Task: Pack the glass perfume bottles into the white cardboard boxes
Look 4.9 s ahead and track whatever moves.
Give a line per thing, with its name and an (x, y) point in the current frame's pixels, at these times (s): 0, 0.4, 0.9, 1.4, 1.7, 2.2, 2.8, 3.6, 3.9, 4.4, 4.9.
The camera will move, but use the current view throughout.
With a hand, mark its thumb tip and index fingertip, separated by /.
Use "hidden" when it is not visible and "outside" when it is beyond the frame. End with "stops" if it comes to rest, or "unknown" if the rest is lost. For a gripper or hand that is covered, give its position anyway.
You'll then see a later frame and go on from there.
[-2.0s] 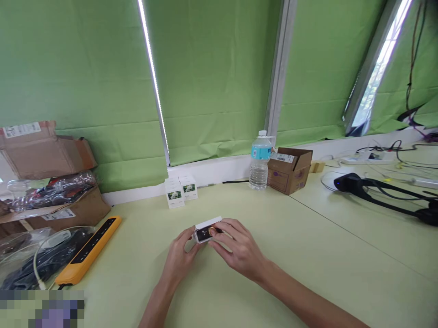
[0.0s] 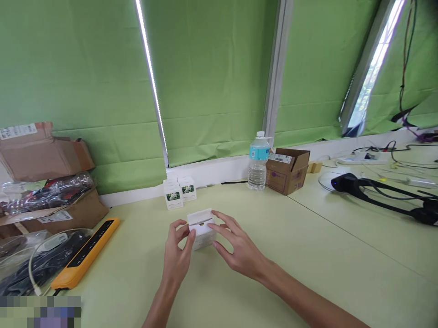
white perfume box with red picture: (202, 231) (203, 235) (202, 236) (203, 236) (202, 234) (206, 238) (200, 242) (190, 194) stops
left hand: (194, 231)/(189, 224) (195, 230)/(197, 225) (194, 236)/(196, 224) (196, 235)/(199, 226) (195, 230)/(195, 222) (195, 230)/(198, 225) (189, 229)/(194, 235) (188, 231)/(191, 238) (188, 231)/(190, 239) (191, 233)/(193, 240) (196, 238)/(198, 244)
right hand: (217, 244)/(208, 225) (218, 238)/(215, 218) (218, 233)/(209, 223) (219, 233)/(210, 226) (217, 236)/(208, 223) (209, 256)/(207, 223) (211, 249)/(208, 238) (196, 200)/(196, 196) (194, 205)/(197, 199) (205, 235)/(204, 242) (205, 240)/(209, 249)

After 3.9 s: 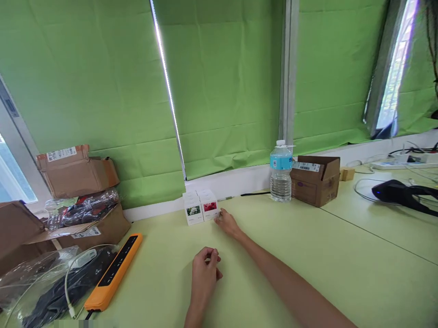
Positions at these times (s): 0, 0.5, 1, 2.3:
left hand: (217, 249)/(219, 258) (221, 251)/(222, 259) (228, 257)/(230, 265) (229, 260)/(233, 265)
right hand: (217, 220)/(219, 212) (236, 254)/(236, 262) (237, 260)/(242, 271) (237, 261)/(243, 272)

